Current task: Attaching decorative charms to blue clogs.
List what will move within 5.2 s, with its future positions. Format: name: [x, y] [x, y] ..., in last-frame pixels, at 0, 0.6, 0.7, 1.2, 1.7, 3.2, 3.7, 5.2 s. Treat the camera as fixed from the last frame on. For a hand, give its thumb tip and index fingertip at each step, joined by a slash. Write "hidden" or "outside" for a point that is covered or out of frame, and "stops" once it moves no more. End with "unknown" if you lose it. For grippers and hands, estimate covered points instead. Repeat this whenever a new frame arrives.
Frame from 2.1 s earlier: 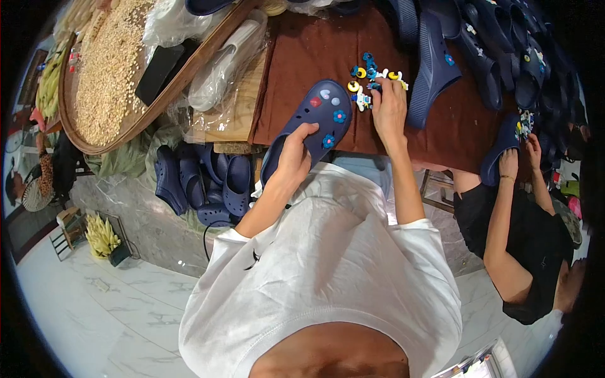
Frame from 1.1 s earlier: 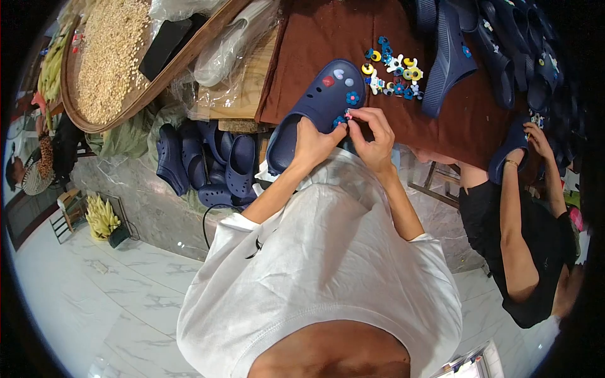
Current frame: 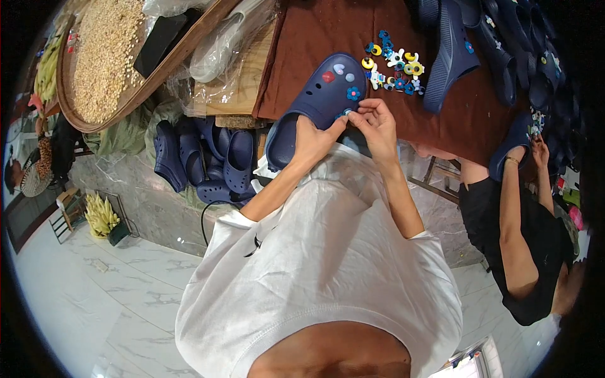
lavender heart charm: hidden hidden hidden hidden hidden [372, 89] [331, 97] [324, 92]
left hand: [344, 117]/[338, 106] [340, 127]/[338, 113] [337, 121]/[339, 112] [330, 112]/[336, 114] [328, 109]/[334, 114] [308, 99]/[320, 90] [321, 99]/[327, 92] [305, 92]/[316, 88]
right hand: [352, 114]/[359, 104] [349, 108]/[358, 98] [350, 108]/[356, 99] [345, 120]/[345, 110] [341, 122]/[343, 114] [373, 94]/[379, 86] [337, 106]/[338, 96] [377, 94]/[386, 87]

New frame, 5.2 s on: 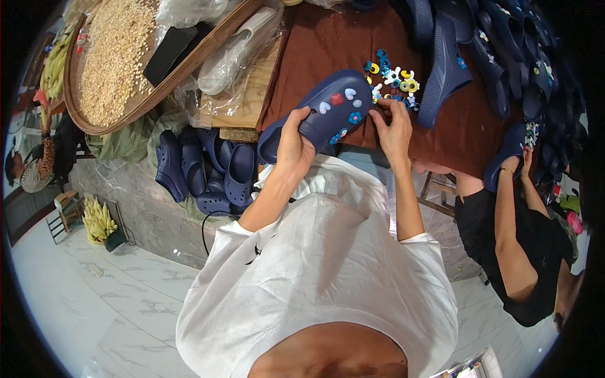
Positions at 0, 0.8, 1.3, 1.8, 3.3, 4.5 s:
navy clog with flower and heart charms: [317, 115] [313, 116] [314, 112] [318, 111] [330, 84] outside
small round pink and white charm: [343, 132] [343, 132] hidden hidden [345, 82] hidden
lavender heart charm: [324, 108] [329, 108] [340, 110] [328, 103] [304, 67] hidden
small pink charm: [375, 101] [377, 106] [328, 117] [311, 107] hidden hidden
left hand: [307, 107]/[317, 104] [311, 113]/[320, 109] [326, 118]/[334, 113] [318, 108]/[321, 104] [296, 72]/[311, 65] [290, 103]/[293, 94]
right hand: [375, 110]/[382, 103] [383, 104]/[378, 103] [336, 118]/[339, 116] [342, 125]/[338, 115] [327, 146]/[353, 119] outside

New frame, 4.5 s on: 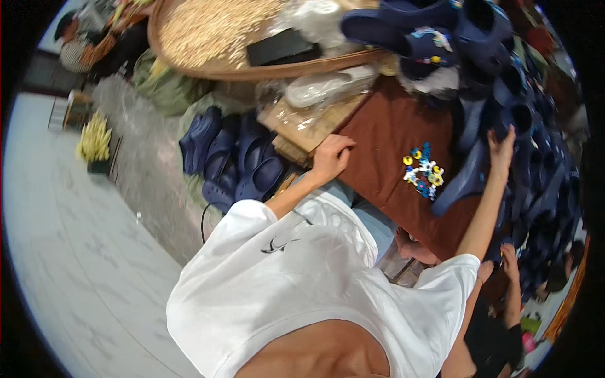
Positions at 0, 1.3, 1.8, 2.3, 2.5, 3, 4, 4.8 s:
navy clog with open holes: [263, 180] [264, 180] [234, 172] [342, 161] [364, 165] [367, 171] [362, 172] [361, 172]
white and blue astronaut charm: hidden hidden hidden hidden hidden [412, 174] [389, 157] [388, 158]
left hand: [345, 149]/[351, 143] [261, 198]/[263, 189] [232, 161]/[222, 165] [318, 148]/[325, 146] [347, 157]/[348, 157] [370, 160]/[376, 156] [369, 166]/[384, 158] [367, 169]/[383, 160]
right hand: [510, 127]/[504, 126] [382, 179]/[383, 171] [380, 181]/[380, 174] [373, 187]/[376, 176] [386, 184]/[396, 171] [411, 178]/[419, 170] [394, 159]/[400, 158] [392, 158]/[397, 159]

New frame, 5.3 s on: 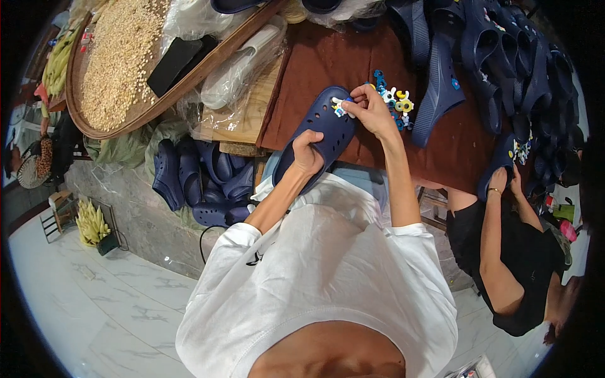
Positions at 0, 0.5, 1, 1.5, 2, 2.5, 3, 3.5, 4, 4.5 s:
navy clog with open holes: [318, 135] [317, 135] [316, 133] [307, 116] stops
white and blue astronaut charm: [340, 106] [340, 105] [341, 105] [332, 81] stops
left hand: [318, 134]/[332, 115] [320, 127]/[333, 113] [312, 119]/[326, 114] [318, 139]/[312, 126] [390, 224]/[390, 215] [381, 241]/[397, 240] [378, 231]/[416, 234] [390, 221]/[423, 224] [315, 150]/[328, 132] [313, 134]/[308, 122]
right hand: [341, 104]/[349, 98] [344, 106]/[350, 100] [356, 123]/[357, 120] [348, 67]/[351, 66] [334, 52]/[335, 48] [337, 52]/[337, 48] [340, 52]/[340, 48] [349, 60]/[351, 56] [388, 120]/[392, 106] [378, 110]/[393, 93]

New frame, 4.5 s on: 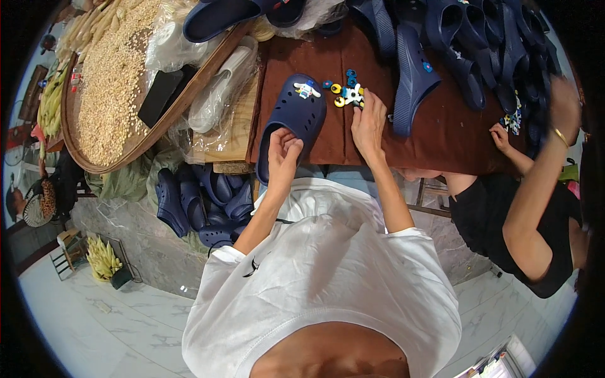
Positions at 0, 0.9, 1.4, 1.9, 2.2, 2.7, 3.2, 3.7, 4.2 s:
navy clog with open holes: [292, 125] [292, 124] [297, 129] [298, 133] [296, 137] stops
white and blue astronaut charm: [306, 90] [308, 90] [322, 96] [327, 102] [323, 107] [317, 106] stops
yellow lemon slice charm: hidden [354, 122] [324, 123] [327, 131] [323, 135] stops
left hand: [297, 142]/[291, 131] [302, 112]/[305, 108] [316, 128]/[315, 120] [318, 134]/[318, 128] [315, 140]/[313, 133] [313, 140]/[310, 130] [313, 136]/[315, 127] [310, 140]/[313, 133] [312, 144]/[314, 130]
right hand: [358, 108]/[369, 90] [363, 107]/[362, 101] [327, 122]/[324, 119] [329, 130]/[331, 126] [326, 133]/[333, 130] [336, 136]/[339, 132] [348, 116]/[351, 111] [324, 126]/[327, 120] [327, 121]/[328, 115]

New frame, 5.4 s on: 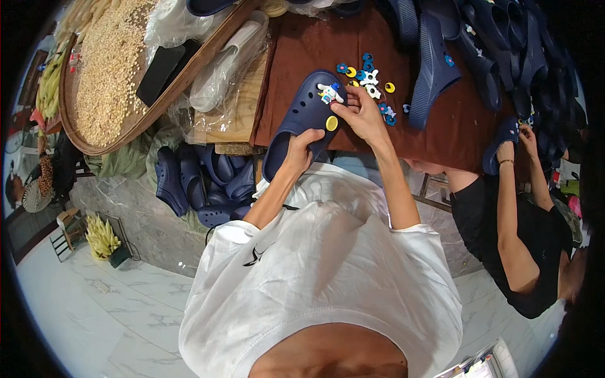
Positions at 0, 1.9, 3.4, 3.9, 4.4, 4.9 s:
navy clog with open holes: [304, 123] [296, 119] [288, 135] [288, 136] [291, 139] [289, 141]
white and blue astronaut charm: [330, 93] [331, 95] [337, 121] stops
yellow lemon slice charm: [332, 123] [325, 124] [324, 142] stops
small red charm: [335, 106] [332, 108] [334, 129] stops
yellow crescent moon charm: [351, 72] [351, 72] [322, 105] [325, 106] [330, 108] [324, 106]
left hand: [319, 133]/[323, 119] [291, 106]/[302, 102] [298, 113]/[317, 107] [307, 117]/[320, 111] [317, 123]/[329, 117] [307, 118]/[320, 115]
right hand: [332, 105]/[343, 88] [360, 78]/[362, 69] [328, 108]/[329, 101] [330, 108]/[333, 101] [336, 109]/[336, 101] [329, 110]/[330, 99]

